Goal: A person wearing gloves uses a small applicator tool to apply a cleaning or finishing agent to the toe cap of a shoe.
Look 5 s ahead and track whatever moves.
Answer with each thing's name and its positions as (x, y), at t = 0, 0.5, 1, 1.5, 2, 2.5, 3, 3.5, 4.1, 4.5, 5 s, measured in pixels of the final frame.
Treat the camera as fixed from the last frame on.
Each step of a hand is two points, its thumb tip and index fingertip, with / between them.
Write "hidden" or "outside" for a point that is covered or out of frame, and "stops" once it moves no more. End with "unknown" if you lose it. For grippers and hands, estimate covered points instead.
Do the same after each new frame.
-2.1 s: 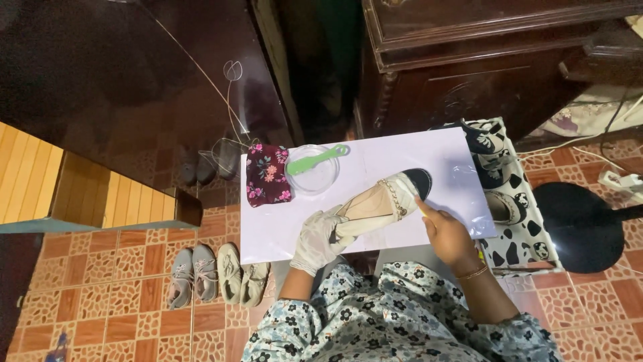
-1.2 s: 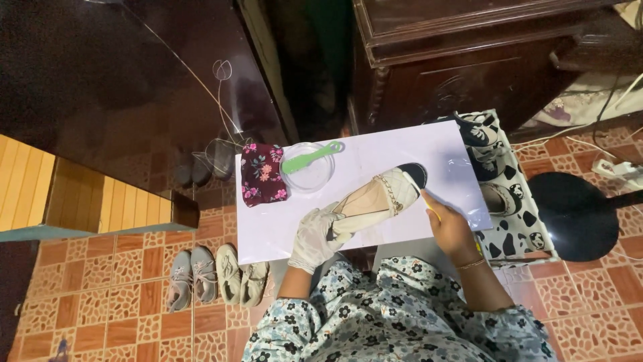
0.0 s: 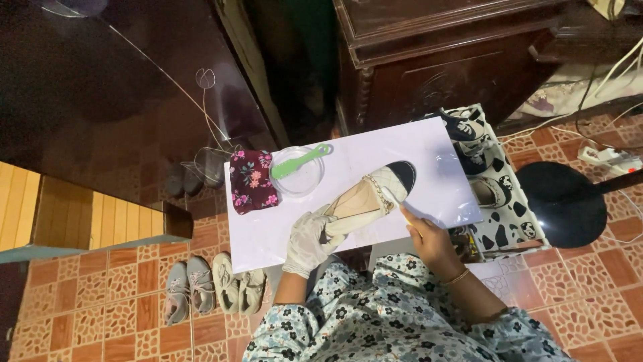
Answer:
white and yellow toothbrush: (404, 209) (419, 210) (410, 221) (421, 214) (411, 225) (396, 205) (402, 218) (394, 190) (400, 206) (409, 215) (406, 197)
right hand: (411, 226)/(404, 207) (420, 229)/(414, 209) (416, 238)/(410, 218) (419, 236)/(415, 214) (416, 245)/(409, 224) (407, 218)/(397, 202) (417, 236)/(402, 220) (401, 205)/(391, 189) (411, 227)/(401, 206) (422, 236)/(410, 214) (418, 214)/(406, 193)

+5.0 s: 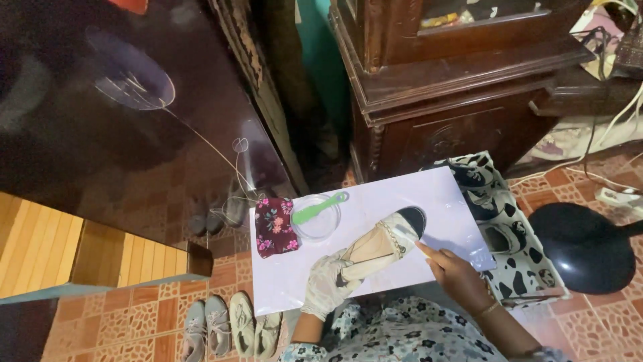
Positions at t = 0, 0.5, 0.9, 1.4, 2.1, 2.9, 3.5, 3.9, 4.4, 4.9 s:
white and yellow toothbrush: (419, 244) (403, 232) (416, 225) (408, 231) (407, 226) (422, 233) (408, 240) (406, 221) (373, 199) (343, 233)
right hand: (431, 261)/(419, 240) (420, 244)/(404, 227) (428, 240)/(415, 222) (422, 239)/(410, 229) (424, 237)/(410, 226) (431, 252)/(422, 234) (422, 255)/(411, 237) (419, 229)/(404, 222) (389, 215)/(373, 203) (360, 239)/(345, 233)

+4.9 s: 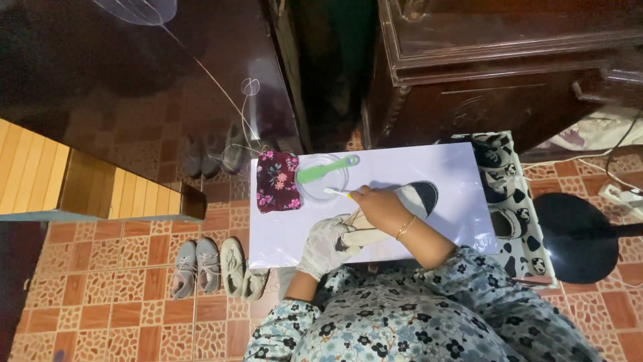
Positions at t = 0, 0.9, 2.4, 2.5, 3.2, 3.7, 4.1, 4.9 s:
white and yellow toothbrush: (351, 196) (357, 193) (356, 202) (369, 202) (429, 212) (434, 195) (428, 188) (422, 222)
right hand: (368, 205)/(353, 196) (372, 201)/(361, 191) (374, 216)/(360, 204) (384, 218)/(369, 200) (439, 234)/(429, 214) (446, 205)/(433, 198) (437, 192)/(425, 193) (432, 240)/(424, 222)

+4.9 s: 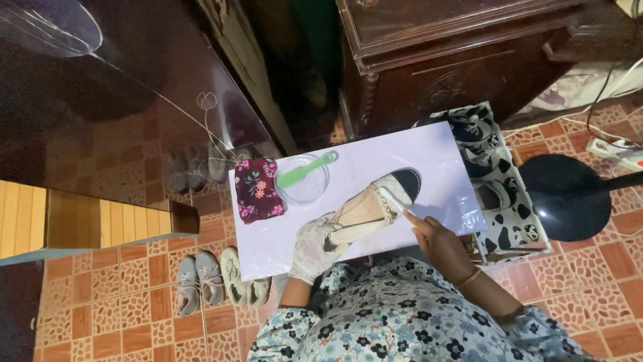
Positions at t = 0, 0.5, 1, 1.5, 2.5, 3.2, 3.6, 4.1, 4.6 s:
white and yellow toothbrush: (405, 211) (414, 203) (406, 216) (414, 219) (409, 218) (414, 231) (419, 229) (417, 232) (422, 219)
right hand: (418, 229)/(407, 211) (417, 223)/(411, 204) (414, 233)/(406, 215) (418, 236)/(412, 218) (416, 235)/(410, 218) (418, 253)/(413, 233) (423, 252)/(420, 232) (424, 249)/(423, 232) (422, 241)/(420, 222)

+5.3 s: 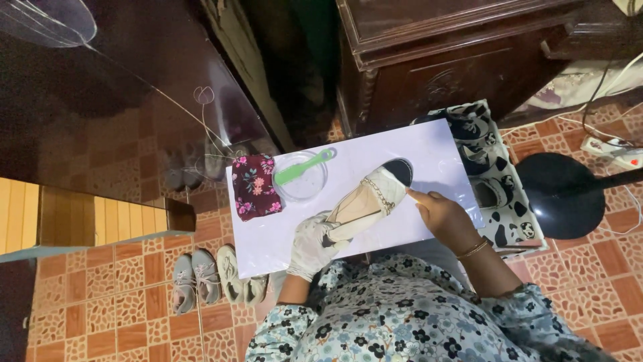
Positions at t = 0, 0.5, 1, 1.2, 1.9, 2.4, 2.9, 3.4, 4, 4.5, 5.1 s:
white and yellow toothbrush: (407, 189) (402, 175) (400, 173) (392, 177) (414, 197) (408, 213) (414, 214) (422, 216) (424, 216) (415, 225) (422, 221)
right hand: (420, 206)/(408, 192) (413, 188)/(401, 176) (407, 180)/(397, 180) (407, 180)/(394, 177) (421, 216)/(413, 198) (419, 231)/(411, 213) (421, 233)/(414, 216) (427, 234)/(422, 214) (424, 239)/(420, 220) (420, 241)/(416, 223) (423, 242)/(421, 223)

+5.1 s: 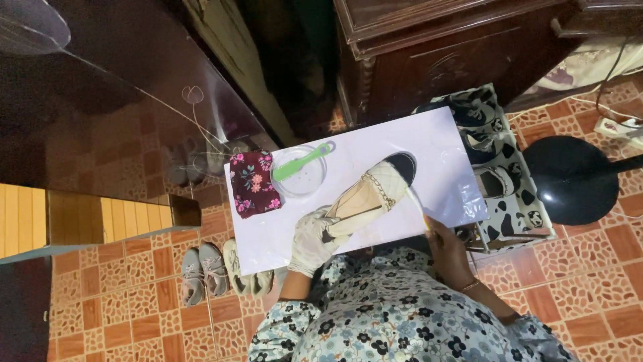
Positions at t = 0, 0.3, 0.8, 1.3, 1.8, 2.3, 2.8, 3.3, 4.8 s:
white and yellow toothbrush: (424, 214) (420, 222) (414, 225) (399, 210) (404, 207) (401, 210) (404, 207) (389, 199) (409, 232)
right hand: (426, 235)/(423, 216) (422, 242)/(420, 223) (417, 245)/(412, 229) (412, 227)/(401, 212) (416, 228)/(405, 209) (414, 227)/(402, 209) (417, 227)/(406, 208) (404, 213)/(390, 196) (423, 249)/(412, 228)

